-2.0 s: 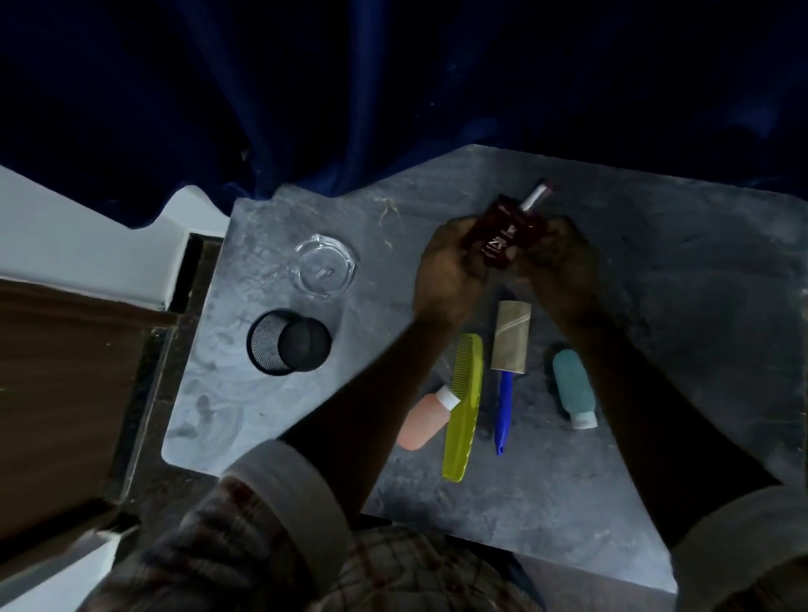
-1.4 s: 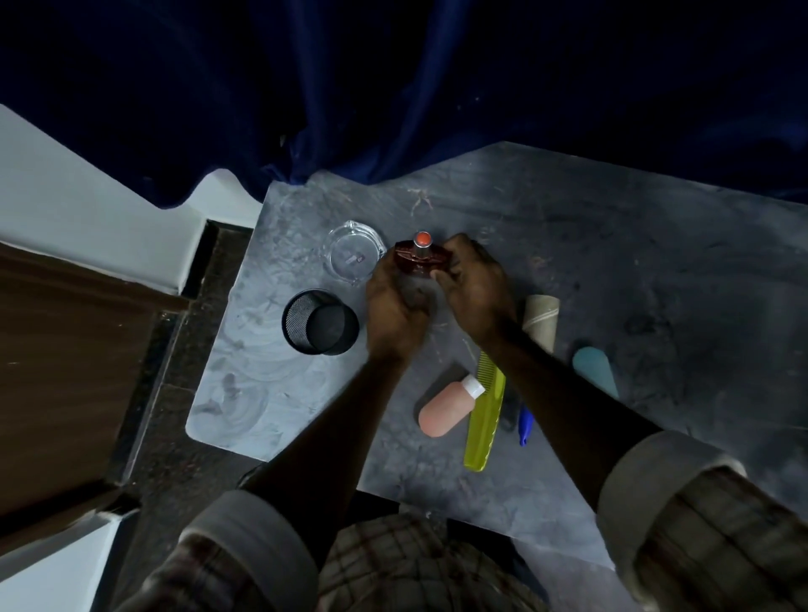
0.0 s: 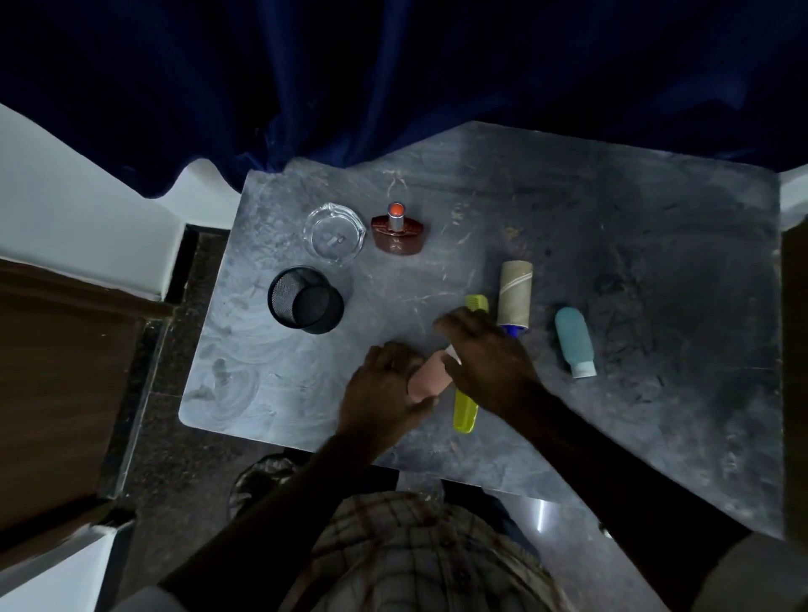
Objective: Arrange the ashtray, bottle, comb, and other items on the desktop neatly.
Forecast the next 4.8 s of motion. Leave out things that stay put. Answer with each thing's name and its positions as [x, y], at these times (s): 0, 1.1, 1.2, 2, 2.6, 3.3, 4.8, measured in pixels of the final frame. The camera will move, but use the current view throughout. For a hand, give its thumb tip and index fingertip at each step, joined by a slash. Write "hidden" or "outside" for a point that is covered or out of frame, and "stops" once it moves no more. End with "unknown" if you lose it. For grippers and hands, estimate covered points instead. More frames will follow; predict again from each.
pink squeeze bottle: [432, 375] [396, 276] [394, 276] [387, 280] stops
teal squeeze bottle: [574, 341] [574, 341] [574, 341] [574, 341] [575, 338] [403, 330] [377, 328]
left hand: [435, 402]/[418, 366] [408, 316]/[378, 275] [408, 315]/[377, 276] [401, 332]/[374, 293] [574, 423]/[585, 393] [405, 358]/[391, 313] [394, 433]/[384, 382]
right hand: [448, 359]/[439, 324] [399, 284]/[400, 264] [399, 285]/[399, 262] [433, 282]/[438, 255] [566, 358]/[592, 341] [403, 342]/[410, 320] [448, 396]/[453, 369]

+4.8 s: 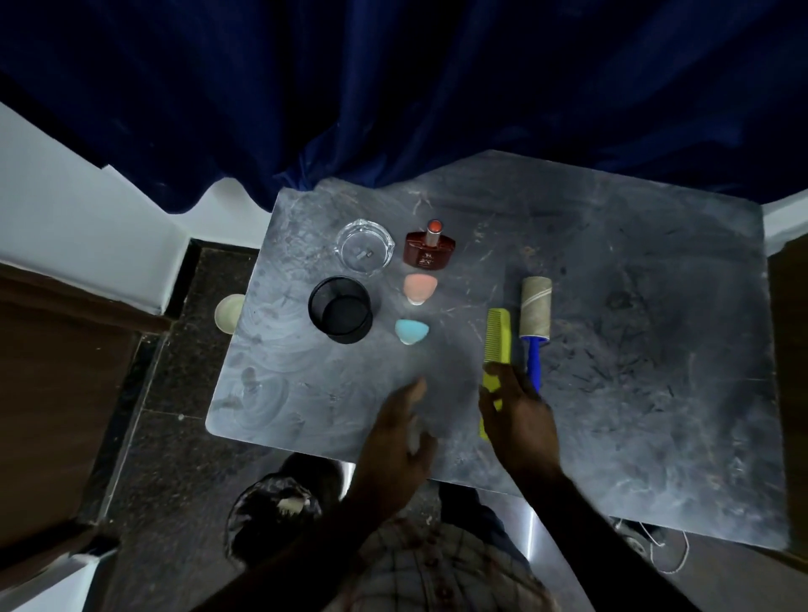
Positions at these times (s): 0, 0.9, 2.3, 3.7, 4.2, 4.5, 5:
yellow comb: [495, 371] [465, 310] [486, 306] [485, 305] [466, 315] [468, 309] [469, 308]
left hand: [431, 430]/[419, 381] [467, 401]/[454, 353] [471, 388]/[470, 351] [457, 335]/[484, 344] [454, 367]/[468, 383] [456, 361]/[468, 382] [459, 369]/[469, 393]
right hand: [481, 394]/[485, 368] [470, 358]/[470, 322] [476, 321]/[492, 325] [497, 321]/[510, 308] [485, 323]/[489, 307] [484, 316]/[491, 281] [491, 310]/[503, 280]

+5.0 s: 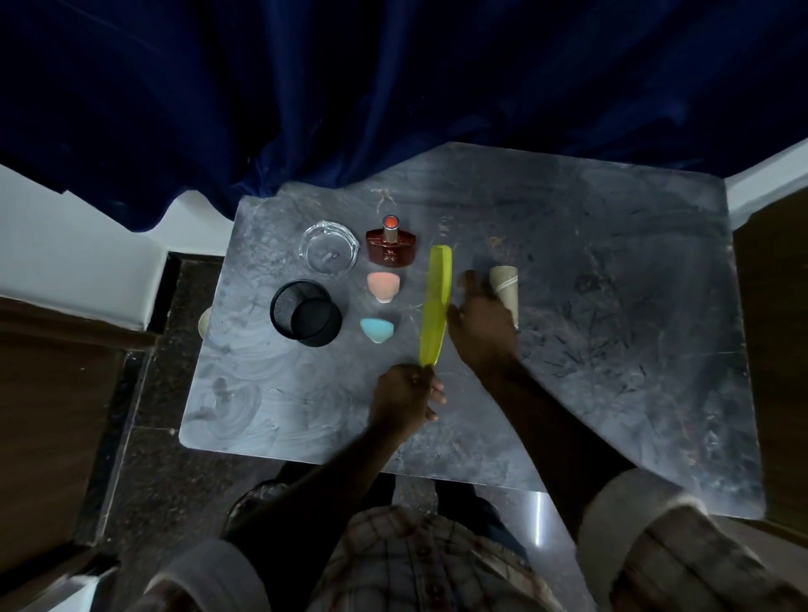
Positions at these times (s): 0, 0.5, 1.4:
lint roller with blue handle: [508, 318] [499, 326] [481, 313]
left hand: [427, 368]/[438, 390] [435, 405]/[450, 429] [425, 417]/[435, 444]
right hand: [454, 307]/[465, 276] [492, 357]/[511, 368] [472, 338]/[488, 348]

